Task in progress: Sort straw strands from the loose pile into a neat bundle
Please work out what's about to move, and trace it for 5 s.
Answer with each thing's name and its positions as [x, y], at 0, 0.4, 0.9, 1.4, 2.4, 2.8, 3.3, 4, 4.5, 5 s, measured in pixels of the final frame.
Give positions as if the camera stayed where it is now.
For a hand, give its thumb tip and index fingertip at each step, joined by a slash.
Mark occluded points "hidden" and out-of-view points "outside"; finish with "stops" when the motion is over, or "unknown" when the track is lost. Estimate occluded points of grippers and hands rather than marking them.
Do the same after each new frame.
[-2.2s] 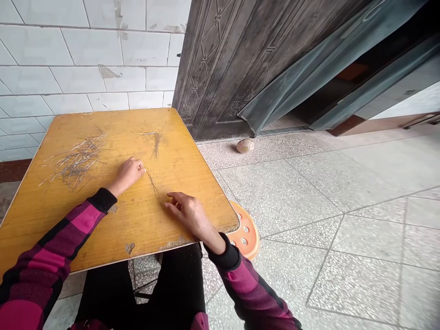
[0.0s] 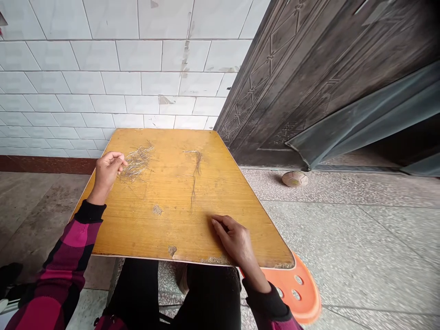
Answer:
pale straw strand: hidden hidden [141, 176] [160, 180] [165, 190] [160, 191] [161, 190] [184, 218] [185, 227] [183, 210]
left hand: [124, 158]/[124, 159] [121, 160]/[119, 161] [140, 170]/[138, 172] [153, 184]/[151, 176] [145, 183]/[147, 176] [156, 189]/[159, 190] [157, 181]/[155, 184] [170, 196]/[168, 199] [174, 200]/[172, 204] [177, 204]/[173, 209]
right hand: [214, 220]/[210, 218] [213, 219]/[209, 219] [186, 186]/[184, 176] [169, 176]/[167, 182] [176, 180]/[175, 186] [164, 191]/[165, 196] [163, 213]/[157, 213] [196, 245]/[189, 250] [215, 246]/[209, 242] [186, 221]/[182, 226]

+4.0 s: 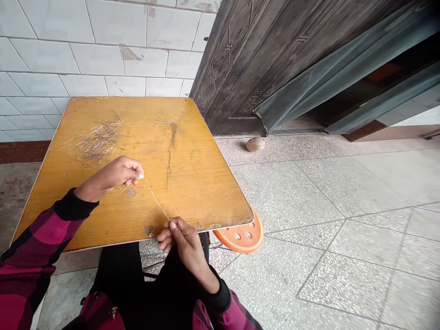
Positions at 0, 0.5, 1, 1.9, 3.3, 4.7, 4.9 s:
pale straw strand: [155, 199] [158, 210] [154, 192] [170, 208] [168, 177] [161, 166] [161, 166]
left hand: [141, 176]/[138, 180] [145, 180]/[143, 185] [149, 184]/[144, 189] [149, 182]/[146, 188] [141, 168]/[140, 168] [95, 175]/[97, 180] [87, 164]/[89, 168]
right hand: [170, 222]/[165, 227] [188, 220]/[182, 216] [160, 199]/[157, 204] [165, 232]/[161, 239] [166, 182]/[165, 175] [155, 200]/[150, 196] [154, 200]/[149, 196]

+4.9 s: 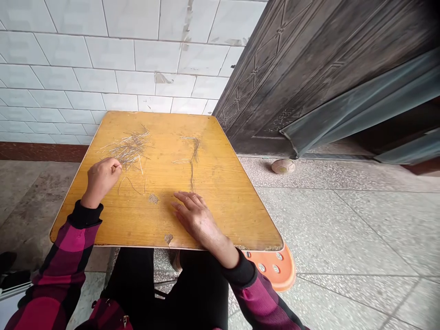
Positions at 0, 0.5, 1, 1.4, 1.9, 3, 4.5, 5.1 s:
wavy straw strand: [128, 179] [159, 193] [161, 209] [155, 208] [155, 211] [167, 201] [181, 207] [180, 205]
short straw piece: hidden [161, 184] [163, 182] [168, 177] hidden hidden hidden hidden
left hand: [120, 168]/[121, 172] [158, 192]/[155, 196] [161, 194]/[160, 198] [160, 196]/[157, 203] [161, 194]/[158, 201] [162, 189]/[152, 197] [179, 194]/[171, 200] [177, 188]/[169, 194]
right hand: [177, 210]/[172, 205] [170, 192]/[164, 188] [175, 186]/[173, 184] [188, 184]/[186, 182] [173, 194]/[166, 190] [182, 213]/[175, 214] [190, 222]/[187, 218] [185, 225]/[183, 228]

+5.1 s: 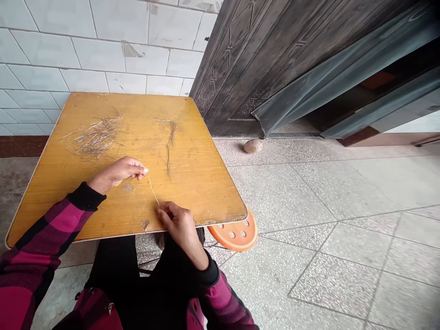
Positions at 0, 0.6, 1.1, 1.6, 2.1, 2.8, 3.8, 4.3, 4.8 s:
wavy straw strand: [153, 190] [156, 191] [161, 181] [158, 172] stops
long bent straw strand: hidden hidden hidden [108, 178] [89, 181] [112, 196] [138, 217] [130, 221] [128, 204]
left hand: [149, 173]/[142, 180] [143, 166]/[144, 169] [141, 161]/[143, 158] [122, 147]/[123, 146] [94, 167]/[95, 170] [119, 170]/[118, 176] [135, 187]/[130, 198] [134, 193]/[125, 199] [128, 178]/[117, 184]
right hand: [160, 209]/[158, 211] [160, 213]/[158, 204] [162, 201]/[160, 195] [165, 194]/[166, 192] [169, 196]/[168, 194] [169, 195]/[168, 196] [133, 200]/[134, 205] [130, 203]/[131, 203] [138, 216]/[134, 206]

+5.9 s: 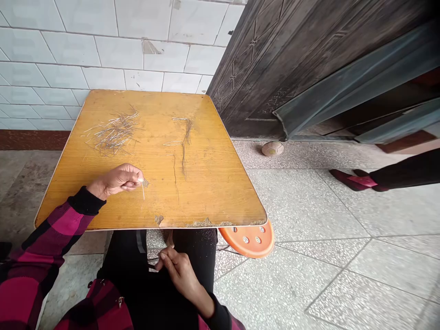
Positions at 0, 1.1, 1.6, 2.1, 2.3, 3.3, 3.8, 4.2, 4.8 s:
long bent straw strand: [144, 193] [162, 239] [163, 233] [163, 230] [164, 232] [164, 212] [164, 210] [170, 206] [168, 181]
left hand: [143, 183]/[136, 186] [151, 191]/[140, 195] [151, 189]/[145, 196] [153, 190]/[151, 196] [151, 188]/[147, 193] [151, 180]/[151, 184] [144, 167]/[144, 170] [145, 167]/[145, 172] [144, 168]/[143, 174]
right hand: [164, 252]/[161, 265] [153, 211]/[149, 213] [159, 201]/[158, 203] [159, 187]/[159, 192] [162, 186]/[162, 192] [165, 181]/[165, 182] [166, 220]/[165, 210] [173, 216]/[173, 214] [174, 202]/[174, 208]

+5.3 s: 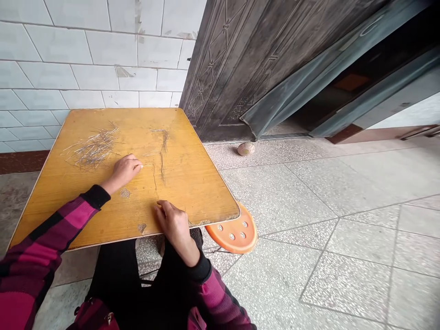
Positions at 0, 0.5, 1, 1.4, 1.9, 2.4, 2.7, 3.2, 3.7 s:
pale straw strand: [162, 170] [162, 170] [162, 170] [161, 168] [142, 168] [165, 142] hidden hidden hidden
wavy straw strand: [155, 177] [155, 177] [155, 177] [155, 170] [138, 171] [160, 144] hidden hidden hidden
long bent straw strand: [152, 183] [152, 181] [155, 172] [152, 170] [135, 172] [156, 145] hidden hidden hidden
left hand: [139, 165]/[139, 170] [142, 169]/[139, 165] [147, 157]/[146, 159] [150, 150]/[150, 151] [137, 150]/[137, 152] [151, 132]/[152, 131] [157, 129]/[158, 128] [117, 140]/[117, 141] [102, 167]/[106, 170]
right hand: [157, 208]/[156, 204] [162, 202]/[160, 201] [165, 206]/[161, 207] [168, 207]/[164, 208] [169, 208]/[165, 209] [171, 209]/[168, 209] [171, 211]/[168, 209] [171, 209]/[168, 211] [167, 208]/[164, 210]

